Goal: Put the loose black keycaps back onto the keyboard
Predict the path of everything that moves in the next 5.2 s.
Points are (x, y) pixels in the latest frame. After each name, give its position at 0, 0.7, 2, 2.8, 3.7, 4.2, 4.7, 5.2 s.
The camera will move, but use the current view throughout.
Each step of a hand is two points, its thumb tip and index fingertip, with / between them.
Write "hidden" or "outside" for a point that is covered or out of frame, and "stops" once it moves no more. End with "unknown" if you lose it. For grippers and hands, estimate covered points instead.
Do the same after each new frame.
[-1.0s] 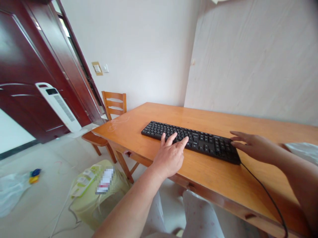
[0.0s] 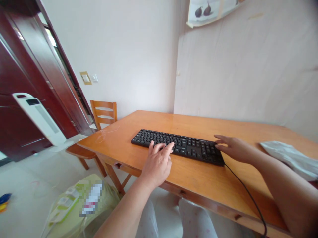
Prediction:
left hand: (168, 158)/(175, 144) (173, 158)/(179, 143) (180, 159)/(187, 144) (179, 158)/(181, 149) (179, 159)/(179, 161) (176, 157)/(172, 163) (177, 160)/(171, 164) (179, 158)/(174, 161)
right hand: (218, 145)/(214, 136) (217, 145)/(212, 135) (219, 146)/(212, 135) (250, 121)/(244, 120) (254, 121)/(251, 126) (249, 130)/(244, 131) (249, 137)/(243, 135) (245, 139)/(239, 138)

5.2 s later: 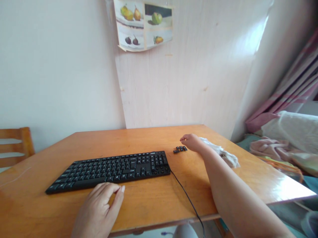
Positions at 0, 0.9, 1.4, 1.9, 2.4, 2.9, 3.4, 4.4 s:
small black keycap: (177, 148) (177, 148) (177, 148) (178, 148) (178, 148) (177, 148) (177, 148) (161, 159)
left hand: (124, 191)/(120, 197) (129, 151)/(128, 148) (146, 146)/(146, 147) (148, 149)/(148, 150) stops
right hand: (184, 143)/(181, 143) (182, 145)/(179, 144) (182, 147)/(179, 147) (180, 149)/(178, 150) (180, 147)/(179, 146) (179, 148)/(178, 148) (178, 148)/(178, 148) (163, 159)/(162, 160)

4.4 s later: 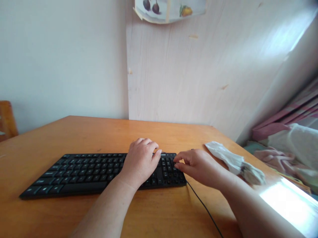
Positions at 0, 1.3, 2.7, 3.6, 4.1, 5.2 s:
small black keycap: (174, 163) (170, 171) (171, 173) (173, 173) (173, 176) hidden
right hand: (178, 165)/(175, 165) (174, 175)/(177, 178) (175, 174)/(179, 179) (181, 175)/(184, 183) (181, 177)/(182, 183) (184, 161)/(179, 166)

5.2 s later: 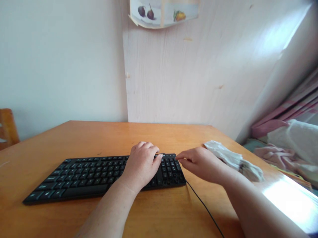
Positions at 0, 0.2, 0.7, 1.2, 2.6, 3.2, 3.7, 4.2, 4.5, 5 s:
small black keycap: (193, 150) (193, 150) (193, 150) (190, 149) (187, 146) (177, 169) (177, 171) stops
right hand: (183, 161)/(178, 166) (197, 145)/(190, 142) (198, 149)/(194, 151) (193, 150)/(191, 153) (189, 148)/(189, 148) (180, 171)/(177, 170) (178, 175)/(176, 173) (179, 175)/(177, 173) (179, 175)/(178, 173) (179, 175)/(179, 174)

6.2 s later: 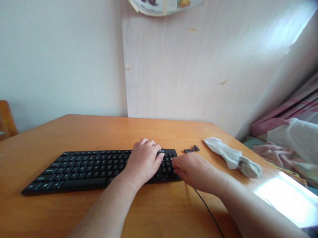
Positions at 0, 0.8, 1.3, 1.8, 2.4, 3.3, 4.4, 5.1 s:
right hand: (178, 169)/(180, 172) (178, 168)/(180, 172) (178, 165)/(181, 170) (183, 171)/(182, 176) (183, 168)/(180, 172) (175, 164)/(179, 158) (171, 160)/(177, 156) (177, 158)/(168, 156)

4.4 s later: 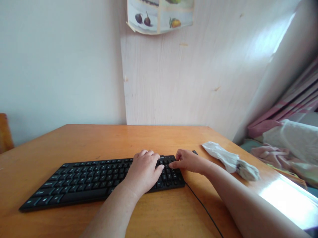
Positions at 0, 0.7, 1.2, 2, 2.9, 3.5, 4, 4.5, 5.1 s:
small black keycap: hidden hidden (195, 152) (195, 152) (195, 152) (195, 152) (196, 152) (198, 152) (184, 174)
left hand: (163, 165)/(161, 162) (157, 161)/(159, 162) (156, 162)/(158, 163) (156, 162)/(158, 162) (157, 162)/(159, 161) (158, 162)/(158, 161) stops
right hand: (171, 167)/(177, 163) (177, 164)/(168, 163) (179, 179)/(176, 181) (174, 175)/(169, 177) (199, 149)/(195, 147) (198, 155)/(194, 150) (199, 156)/(195, 150) (198, 155)/(198, 152) (189, 177)/(182, 171)

